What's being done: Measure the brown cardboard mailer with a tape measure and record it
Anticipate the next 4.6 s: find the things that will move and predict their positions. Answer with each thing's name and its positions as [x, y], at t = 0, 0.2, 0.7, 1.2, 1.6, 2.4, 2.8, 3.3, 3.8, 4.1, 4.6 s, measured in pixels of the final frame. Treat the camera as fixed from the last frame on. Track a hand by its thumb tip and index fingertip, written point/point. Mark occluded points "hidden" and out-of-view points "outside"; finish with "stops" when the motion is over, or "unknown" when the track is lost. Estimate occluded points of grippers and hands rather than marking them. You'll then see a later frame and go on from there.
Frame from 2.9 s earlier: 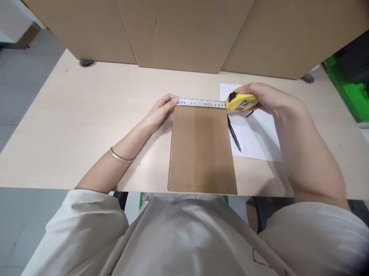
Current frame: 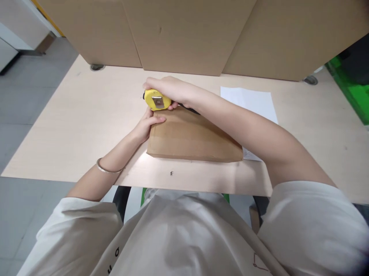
yellow tape measure: [157, 100] [163, 101] [175, 102] [267, 108] [254, 110] [196, 112] [176, 109] stops
black pen: hidden hidden hidden hidden hidden hidden hidden hidden [294, 134] [299, 101] [252, 78]
left hand: [166, 119]/[165, 105] [165, 120]/[162, 105] [157, 99]/[158, 108] [159, 99]/[159, 109] [158, 99]/[158, 110] [157, 99]/[160, 105] [140, 86]/[155, 96] [215, 200]/[215, 209] [247, 198]/[253, 181] [259, 193]/[257, 165] [252, 200]/[256, 167]
right hand: [130, 87]/[154, 97] [148, 91]/[161, 100] [159, 92]/[171, 101] [260, 97]/[254, 105] [248, 97]/[243, 105] [190, 126]/[183, 99] [169, 123]/[161, 91] [236, 136]/[244, 145] [247, 134]/[260, 140] [242, 110]/[260, 109] [219, 88]/[231, 85]

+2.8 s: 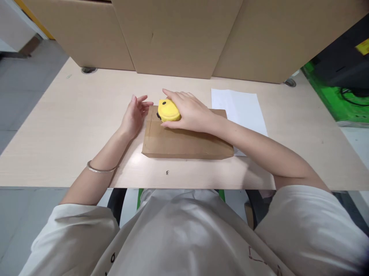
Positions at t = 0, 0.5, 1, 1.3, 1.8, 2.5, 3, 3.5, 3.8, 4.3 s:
black pen: hidden hidden [275, 129] [278, 101] [238, 81] [238, 78] [238, 79] [241, 78] [238, 78] [229, 73]
left hand: [133, 89]/[148, 98] [209, 195]/[209, 202] [240, 192]/[245, 176] [250, 187]/[247, 161] [244, 195]/[247, 163] [242, 191]/[246, 167] stops
right hand: [162, 124]/[154, 93] [227, 135]/[234, 143] [236, 132]/[248, 137] [231, 111]/[246, 109] [210, 91]/[220, 87] [213, 90]/[222, 85] [212, 89]/[221, 86] [213, 87]/[223, 85] [212, 90]/[222, 86] [219, 86]/[226, 90]

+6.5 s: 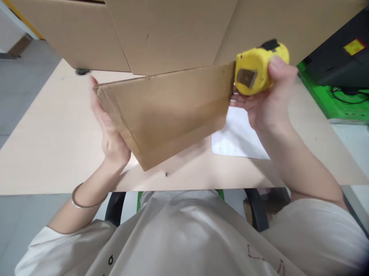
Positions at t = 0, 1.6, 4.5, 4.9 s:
brown cardboard mailer box: [170, 111] [191, 141] stops
yellow tape measure: [259, 69] hidden [184, 94] [207, 92]
left hand: [113, 122]/[100, 73] [185, 76]/[181, 53] [166, 99]/[169, 102] [168, 99]/[169, 103]

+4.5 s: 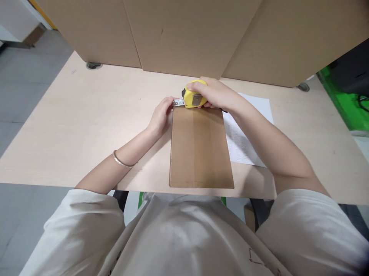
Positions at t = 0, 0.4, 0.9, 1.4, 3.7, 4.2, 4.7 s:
yellow tape measure: [194, 94] [220, 93] [236, 101] [231, 97] [162, 101] [180, 103] hidden
left hand: [177, 98]/[179, 102] [178, 99]/[179, 103] [181, 99]/[179, 103] [178, 103]/[175, 93] [170, 122]/[163, 109] [162, 108]/[161, 110] [162, 102]/[163, 109]
right hand: [179, 86]/[195, 97] [210, 85]/[220, 97] [227, 92]/[230, 103] [224, 95]/[226, 101] [147, 83]/[163, 102] [161, 93]/[179, 103] unknown

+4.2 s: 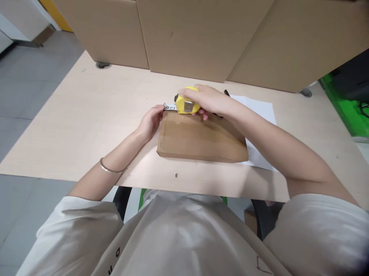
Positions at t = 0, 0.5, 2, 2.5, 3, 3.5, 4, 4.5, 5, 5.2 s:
yellow tape measure: [188, 102] hidden [187, 111] stops
black pen: [229, 97] [229, 97] [229, 97] [232, 101] [255, 87] [255, 87] [257, 84] [255, 87] [255, 89] [254, 84]
left hand: [169, 106]/[167, 109] [170, 101]/[169, 108] [151, 90]/[169, 105] [151, 91]/[170, 107] [152, 91]/[168, 109] stops

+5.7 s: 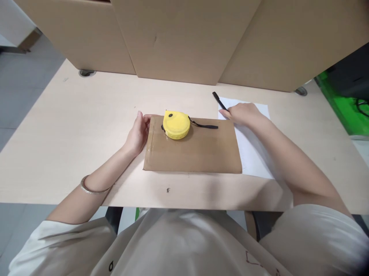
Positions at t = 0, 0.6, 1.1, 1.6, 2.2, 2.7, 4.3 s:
brown cardboard mailer box: [193, 143] [193, 143] [196, 143] [183, 131] [195, 139] [195, 139] [179, 136]
yellow tape measure: [176, 125] [176, 124] [241, 120] [288, 73] [229, 62] [189, 66] [233, 55]
left hand: [139, 105]/[158, 119] [142, 105]/[160, 121] [152, 121]/[154, 122] unknown
right hand: [220, 113]/[233, 119] [168, 135]/[178, 116] [225, 116]/[237, 121] [319, 49]/[271, 73] [227, 45]/[228, 55] [173, 46]/[182, 66] [236, 42]/[231, 46]

